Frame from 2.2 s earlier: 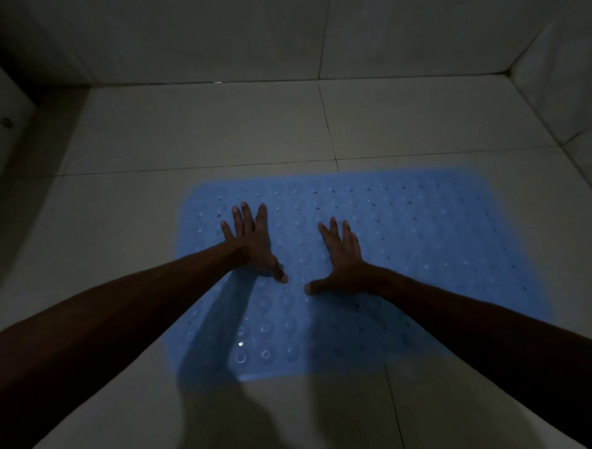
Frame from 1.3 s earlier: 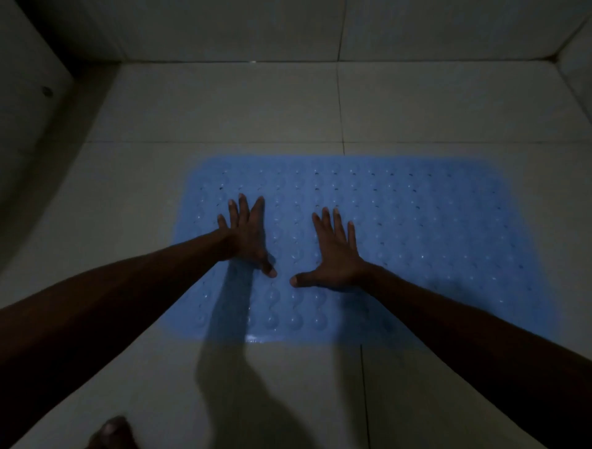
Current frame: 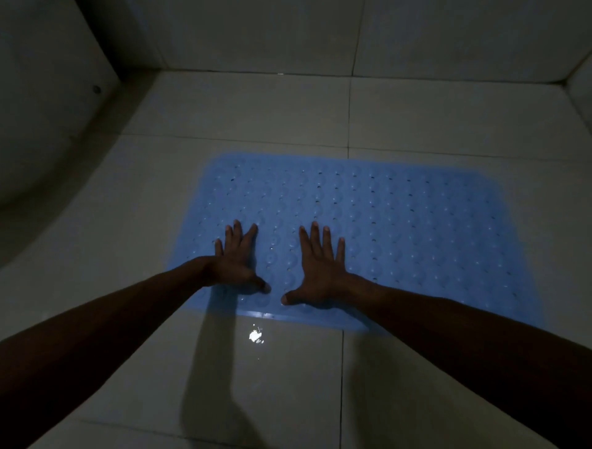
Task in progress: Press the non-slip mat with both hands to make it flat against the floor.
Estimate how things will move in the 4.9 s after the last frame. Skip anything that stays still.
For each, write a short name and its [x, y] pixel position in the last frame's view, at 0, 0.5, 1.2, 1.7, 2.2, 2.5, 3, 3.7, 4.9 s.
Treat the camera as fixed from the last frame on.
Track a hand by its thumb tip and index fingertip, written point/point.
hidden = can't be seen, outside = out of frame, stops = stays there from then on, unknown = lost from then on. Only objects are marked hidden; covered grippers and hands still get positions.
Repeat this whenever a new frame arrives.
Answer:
left hand: [273, 286]/[255, 223] [269, 298]/[260, 226] [310, 308]/[294, 231] [311, 307]/[290, 229] [313, 284]/[290, 225] [311, 283]/[289, 217] [317, 274]/[295, 214] [317, 263]/[302, 210] [316, 242]/[284, 185]
right hand: [279, 302]/[305, 227] [280, 299]/[315, 234] [327, 304]/[342, 237] [323, 304]/[337, 236] [326, 281]/[349, 224] [326, 282]/[352, 219] [329, 266]/[365, 207] [332, 245]/[358, 207] [333, 230]/[383, 187]

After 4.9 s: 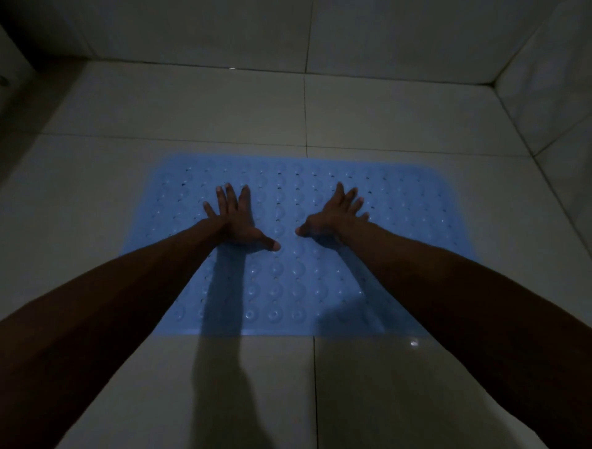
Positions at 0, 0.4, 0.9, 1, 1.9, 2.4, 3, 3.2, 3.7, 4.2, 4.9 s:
left hand: [281, 246]/[242, 187] [283, 230]/[242, 188] [282, 229]/[241, 174] [283, 229]/[240, 175] [284, 209]/[236, 164] [282, 195]/[239, 166] [284, 180]/[238, 167] [280, 181]/[237, 166] [276, 177]/[238, 147] [281, 167]/[242, 150] [304, 160]/[283, 145]
right hand: [297, 232]/[344, 185] [296, 233]/[329, 185] [296, 214]/[329, 185] [296, 214]/[331, 183] [295, 199]/[343, 175] [295, 190]/[340, 166] [295, 182]/[345, 161] [294, 182]/[344, 162] [294, 168]/[341, 161] [295, 170]/[348, 163] [331, 167]/[373, 157]

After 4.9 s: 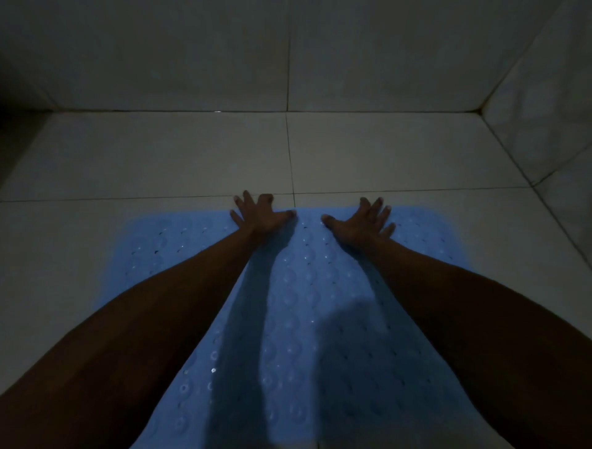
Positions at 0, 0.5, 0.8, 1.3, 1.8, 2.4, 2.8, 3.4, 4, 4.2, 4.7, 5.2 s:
left hand: [292, 211]/[268, 194] [307, 222]/[268, 195] [304, 221]/[265, 195] [304, 221]/[263, 193] [307, 237]/[268, 193] [308, 235]/[275, 202] [311, 254]/[277, 203] [311, 255]/[269, 209] [311, 273]/[273, 215] [312, 274]/[274, 216] [312, 273]/[279, 223] [317, 296]/[284, 228]
right hand: [323, 217]/[366, 201] [323, 222]/[371, 204] [324, 222]/[368, 198] [326, 237]/[368, 204] [326, 235]/[364, 206] [326, 251]/[362, 210] [329, 249]/[367, 219] [328, 272]/[363, 223] [333, 268]/[370, 238] [332, 269]/[368, 239] [332, 293]/[365, 239] [335, 289]/[372, 251]

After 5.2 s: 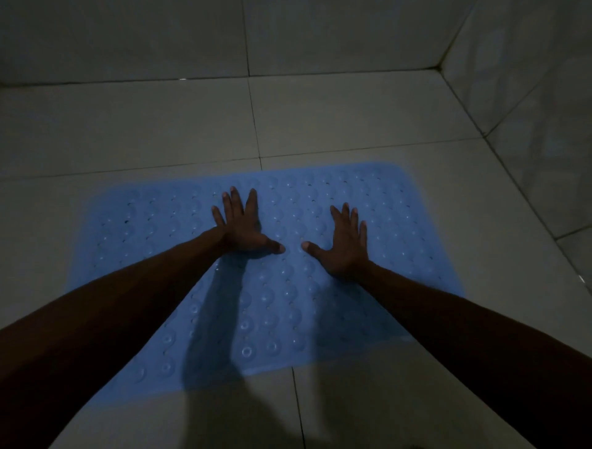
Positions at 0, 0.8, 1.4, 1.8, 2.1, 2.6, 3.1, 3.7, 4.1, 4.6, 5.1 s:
left hand: [285, 249]/[251, 190] [289, 267]/[261, 203] [289, 269]/[264, 207] [295, 273]/[262, 217] [291, 292]/[262, 229] [291, 292]/[262, 226] [298, 314]/[266, 236] [298, 315]/[270, 245] [304, 342]/[275, 254] [305, 344]/[280, 260] [344, 332]/[324, 249]
right hand: [302, 242]/[336, 205] [303, 267]/[341, 212] [303, 274]/[344, 217] [307, 287]/[340, 220] [307, 283]/[327, 225] [312, 311]/[326, 232] [310, 307]/[320, 239] [316, 333]/[329, 250] [315, 334]/[322, 251] [317, 332]/[325, 263] [361, 324]/[359, 249]

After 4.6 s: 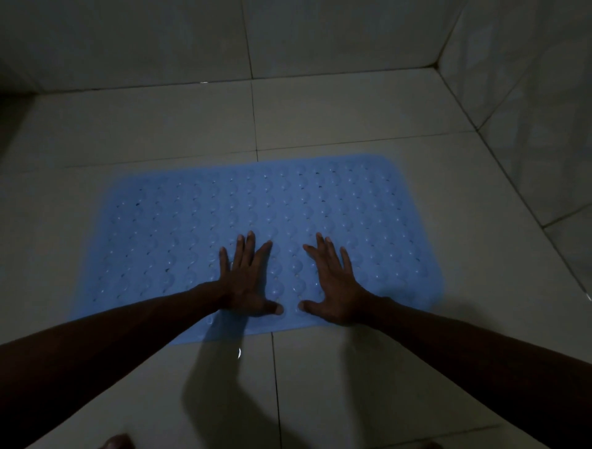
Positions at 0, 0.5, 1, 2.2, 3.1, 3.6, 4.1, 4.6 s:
left hand: [285, 313]/[268, 240] [322, 305]/[310, 232] [328, 307]/[307, 234] [322, 282]/[301, 227] [319, 261]/[288, 215] [318, 262]/[285, 210] [316, 246]/[280, 202] [315, 245]/[275, 196]
right hand: [297, 303]/[307, 242] [338, 299]/[342, 232] [340, 302]/[341, 232] [337, 282]/[354, 215] [334, 265]/[368, 203] [331, 246]/[367, 204] [330, 244]/[362, 195] [326, 232]/[363, 196]

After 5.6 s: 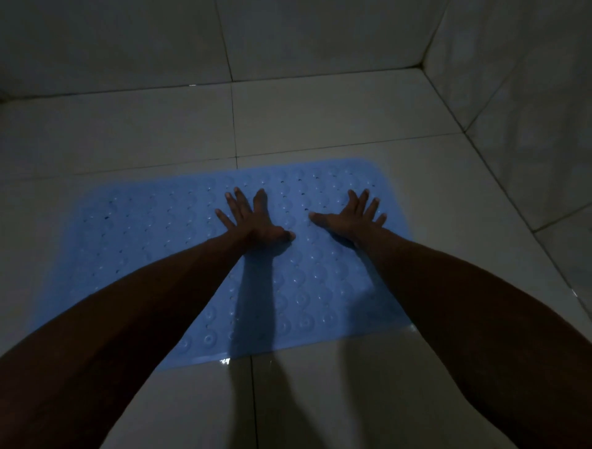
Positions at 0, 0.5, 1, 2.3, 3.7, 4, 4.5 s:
left hand: [296, 235]/[258, 190] [292, 217]/[252, 191] [291, 217]/[252, 179] [291, 187]/[238, 170] [281, 174]/[229, 145] [282, 175]/[242, 150] [316, 168]/[279, 149]
right hand: [308, 219]/[353, 194] [305, 218]/[333, 171] [303, 204]/[344, 178] [302, 186]/[347, 146] [294, 176]/[348, 155] [297, 176]/[348, 155] [332, 171]/[370, 154]

